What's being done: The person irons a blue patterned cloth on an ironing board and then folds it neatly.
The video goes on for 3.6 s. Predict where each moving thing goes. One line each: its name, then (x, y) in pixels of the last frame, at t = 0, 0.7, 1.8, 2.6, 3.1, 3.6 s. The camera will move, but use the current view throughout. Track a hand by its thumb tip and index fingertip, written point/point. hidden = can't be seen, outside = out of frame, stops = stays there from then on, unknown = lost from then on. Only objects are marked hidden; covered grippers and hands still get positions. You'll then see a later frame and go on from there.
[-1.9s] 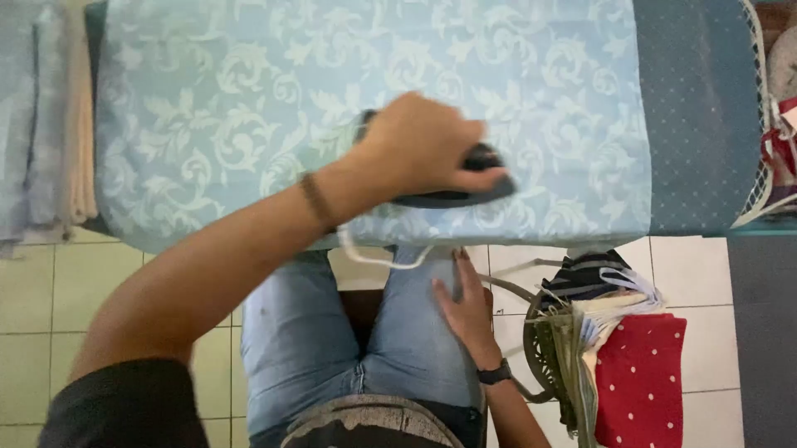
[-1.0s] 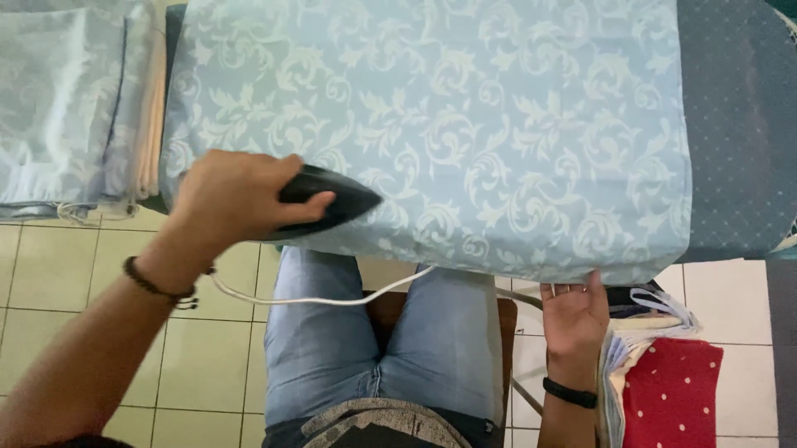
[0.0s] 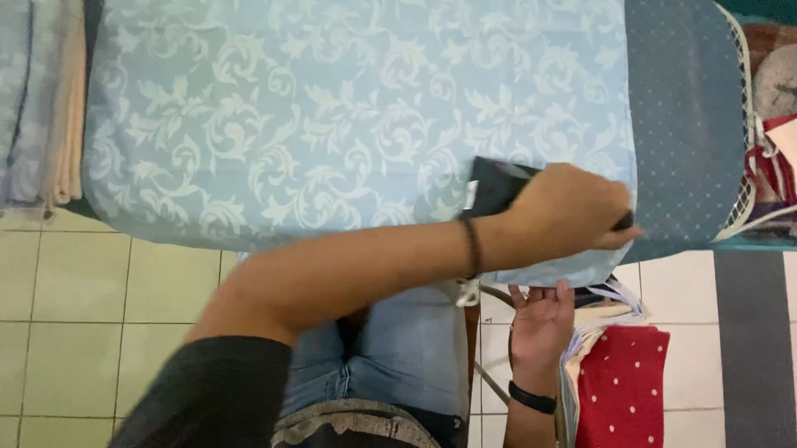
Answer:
black clothes iron: (542, 209) (216, 198) (518, 140) (262, 126) (553, 104) (284, 91)
light blue floral cloth: (364, 124) (383, 130) (370, 129) stops
left hand: (643, 235)/(589, 220) (236, 191)/(172, 189) (601, 146)/(564, 142) (328, 102)/(263, 109) (656, 95)/(607, 101) (334, 70)/(277, 66)
right hand: (562, 284)/(558, 271) (561, 277)/(559, 285) (578, 282)/(586, 281) (497, 217)/(526, 192) stops

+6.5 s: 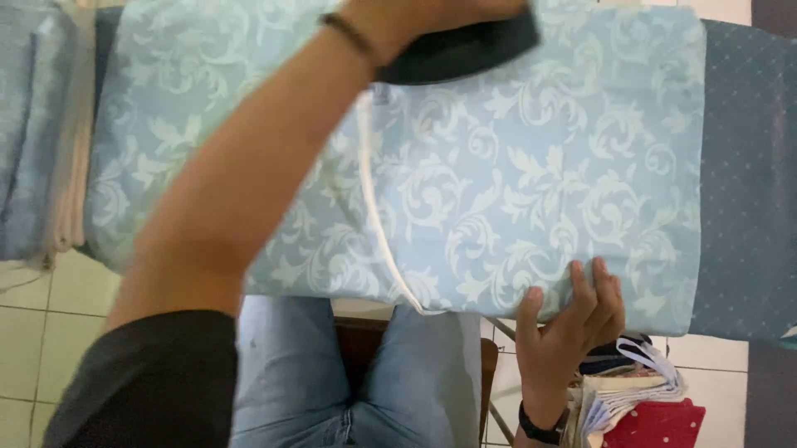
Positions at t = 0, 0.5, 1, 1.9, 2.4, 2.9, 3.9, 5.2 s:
black clothes iron: hidden (342, 106) outside outside outside outside stops
light blue floral cloth: (411, 162) (411, 162) (411, 162) (411, 162) (411, 162) (411, 162) (375, 164) (387, 171)
right hand: (540, 290)/(573, 266) (555, 346)/(589, 335) (398, 386)/(429, 336) (404, 387)/(433, 337) (399, 385)/(427, 335) (491, 363)/(497, 334) (508, 368)/(528, 344) (411, 354)/(426, 311)

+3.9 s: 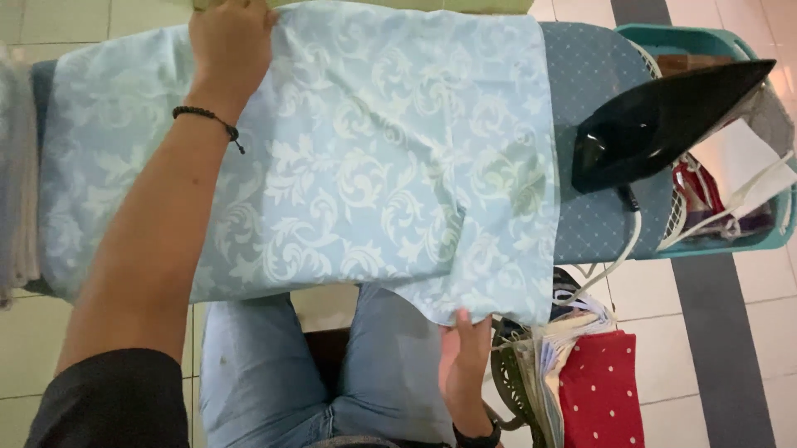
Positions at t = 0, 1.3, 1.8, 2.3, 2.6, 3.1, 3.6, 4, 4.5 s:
light blue floral cloth: (311, 159) (320, 163) (298, 185) (221, 262) outside outside outside outside outside
right hand: (456, 313)/(472, 295) (371, 320)/(381, 285) unknown

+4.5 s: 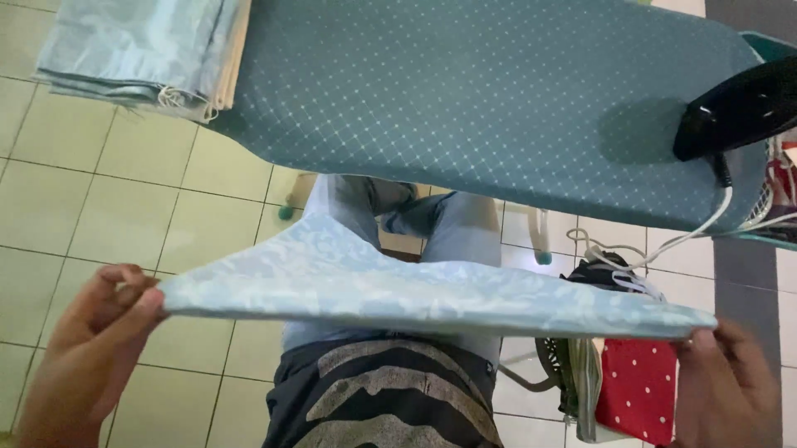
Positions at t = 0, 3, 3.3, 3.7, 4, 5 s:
light blue floral cloth: (430, 296) (516, 37) (491, 56) (456, 83) (456, 96) (451, 121)
right hand: (704, 332)/(702, 324) outside unknown

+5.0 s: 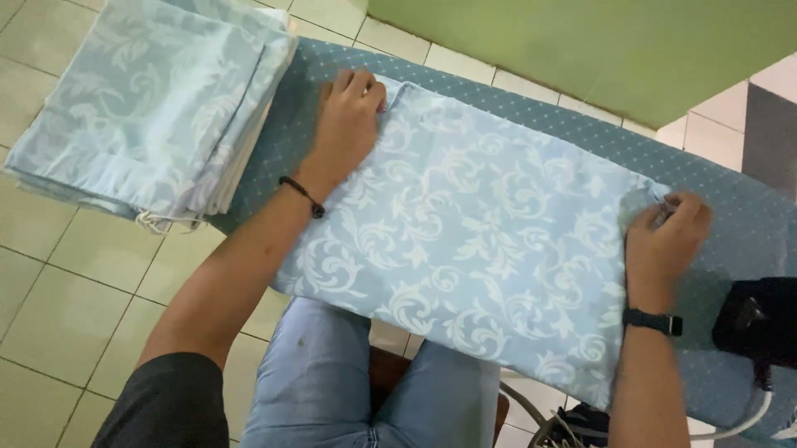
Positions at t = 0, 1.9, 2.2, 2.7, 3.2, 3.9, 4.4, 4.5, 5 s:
light blue floral cloth: (467, 236) (504, 313) (487, 239) (491, 215) (491, 207) (510, 214) (506, 217) (505, 219) (527, 227)
left hand: (361, 100)/(377, 108) (48, 31)/(83, 15) (377, 47)/(377, 54) (397, 47)/(399, 52) (412, 88)/(386, 53) (329, 243)/(297, 246) (313, 243)/(296, 233) (309, 243)/(297, 235) (546, 331)/(541, 282)

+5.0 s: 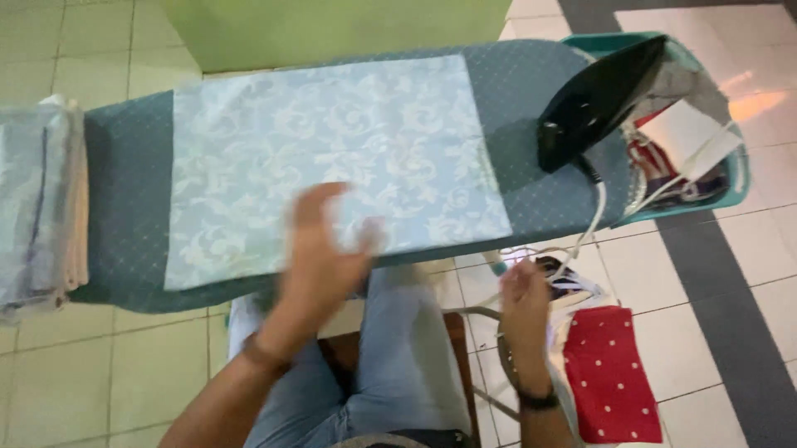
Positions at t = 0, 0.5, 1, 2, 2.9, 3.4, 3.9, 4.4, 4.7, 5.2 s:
black clothes iron: (595, 102) (628, 87) (656, 87) (371, 212) (239, 221) (365, 185) (330, 174) (219, 182) (360, 149) (340, 146)
left hand: (370, 224)/(340, 189) (606, 139)/(582, 131) (609, 115)/(596, 128) (394, 230)/(372, 230) (248, 236)/(226, 243) (382, 194)/(371, 199) (346, 173)/(337, 177) (239, 188)/(222, 195) (383, 145)/(380, 149) (361, 141)/(357, 143)
right hand: (508, 274)/(509, 272) (396, 358)/(431, 330) (407, 355)/(433, 329) (510, 240)/(507, 246) (503, 233)/(507, 241) (506, 235)/(513, 239) (509, 234)/(510, 240) (505, 228)/(507, 232) stops

